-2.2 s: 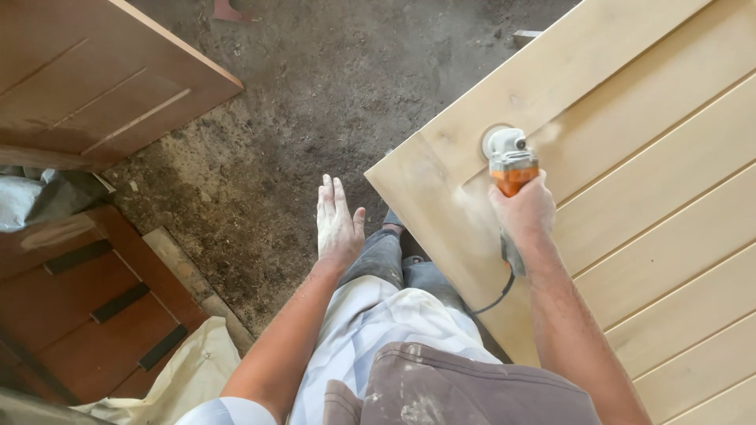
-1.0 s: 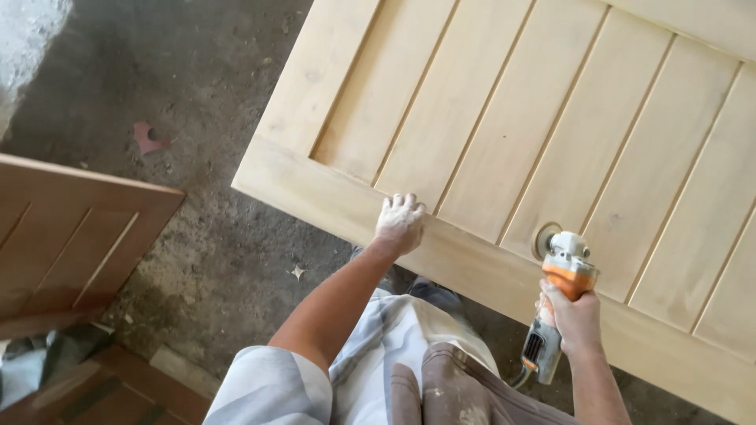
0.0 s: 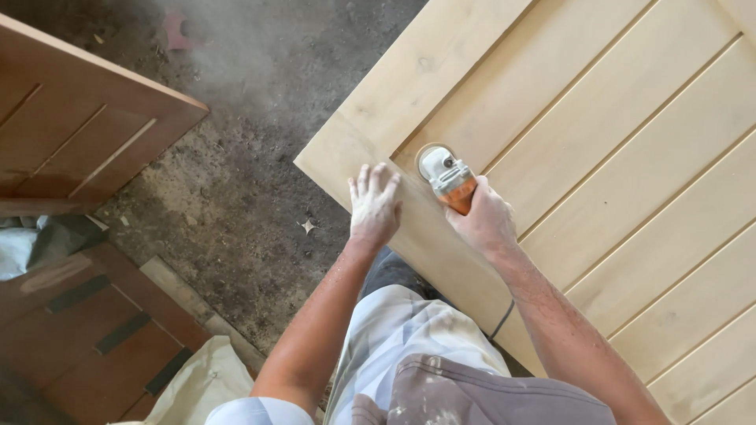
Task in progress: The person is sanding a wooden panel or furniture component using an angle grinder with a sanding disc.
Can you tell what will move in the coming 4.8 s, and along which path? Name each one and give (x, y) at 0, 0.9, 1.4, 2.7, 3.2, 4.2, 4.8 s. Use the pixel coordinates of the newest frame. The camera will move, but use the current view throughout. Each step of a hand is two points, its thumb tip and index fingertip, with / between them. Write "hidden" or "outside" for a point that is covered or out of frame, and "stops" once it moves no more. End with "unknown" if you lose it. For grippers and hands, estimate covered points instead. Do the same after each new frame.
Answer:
orange and grey corded angle grinder: (456, 191) (577, 318) (568, 337) (586, 380) outside outside outside
left hand: (398, 206)/(396, 175) (419, 183)/(415, 181) (416, 182)/(409, 179) (444, 214)/(451, 212) (540, 305)/(554, 299) outside outside
right hand: (448, 208)/(472, 188) (553, 314)/(566, 309) (546, 328)/(567, 327) (563, 377)/(584, 374) outside outside outside

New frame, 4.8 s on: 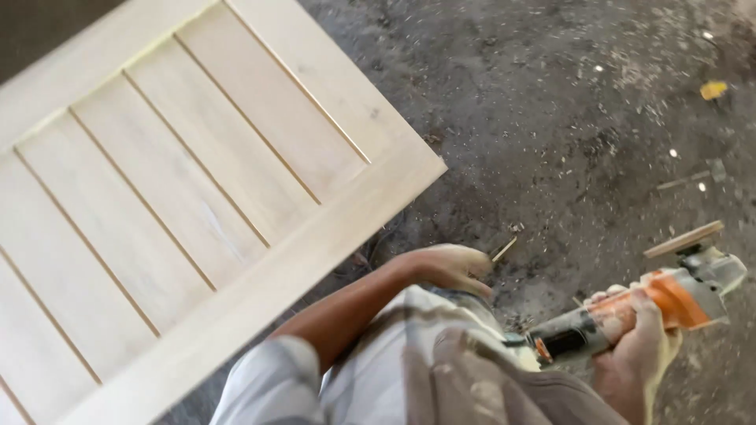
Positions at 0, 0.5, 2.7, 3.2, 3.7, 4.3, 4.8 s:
orange and grey corded angle grinder: (656, 307) (713, 137) hidden hidden outside (92, 189) (253, 191)
left hand: (483, 296)/(479, 278) (622, 232)/(619, 210) outside outside outside (92, 151)/(107, 166) (252, 181)/(253, 196)
right hand: (649, 307)/(666, 295) (698, 135)/(700, 120) unknown

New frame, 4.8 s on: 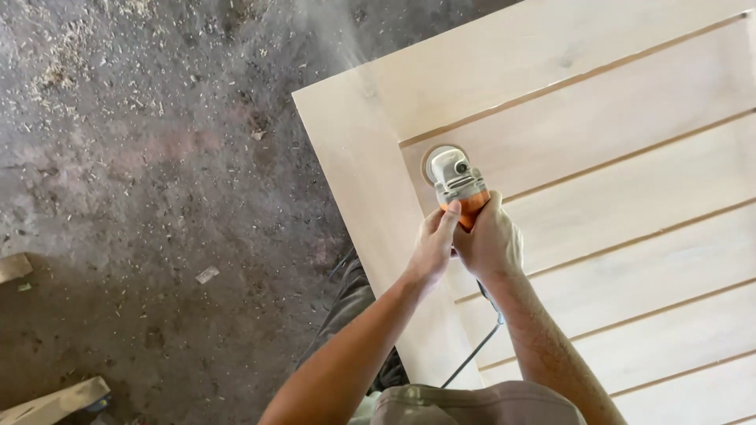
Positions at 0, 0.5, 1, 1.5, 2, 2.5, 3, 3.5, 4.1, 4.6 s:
orange and grey corded angle grinder: (465, 201) (449, 171) (463, 197) (505, 207) (513, 178) (536, 141) (504, 223) (474, 290) (525, 331) (536, 318)
left hand: (453, 205)/(469, 207) (442, 171)/(459, 187) (454, 199)/(470, 204) (501, 211)/(501, 222) (500, 181)/(503, 197) (520, 139)/(524, 156) (499, 218)/(491, 235) (468, 292)/(466, 305) (523, 334)/(514, 337) (537, 322)/(532, 320)
right hand: (450, 215)/(481, 208) (435, 183)/(466, 179) (451, 209)/(477, 201) (482, 219)/(512, 212) (489, 188)/(518, 182) (514, 149)/(540, 141) (483, 229)/(513, 223) (457, 303)/(487, 296) (506, 340)/(532, 337) (521, 325)/(546, 320)

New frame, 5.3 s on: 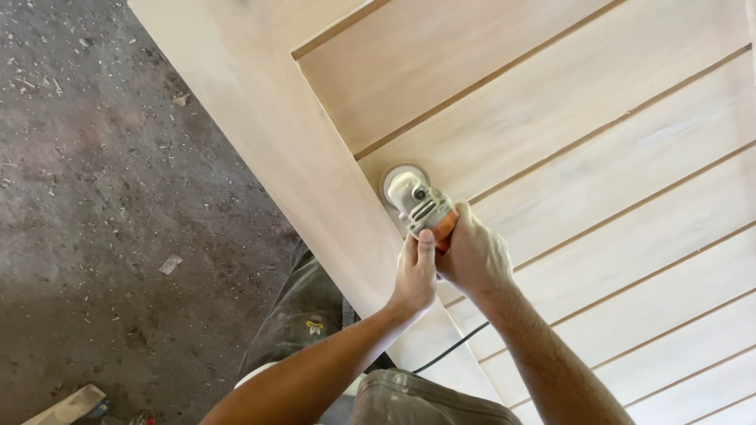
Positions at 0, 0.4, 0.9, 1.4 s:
orange and grey corded angle grinder: (435, 222) (449, 176) (491, 158) (516, 290)
left hand: (426, 228)/(438, 219) (441, 183)/(447, 198) (489, 160)/(490, 172) (518, 297)/(513, 286)
right hand: (429, 234)/(455, 220) (428, 190)/(462, 179) (473, 174)/(505, 155) (504, 299)/(532, 290)

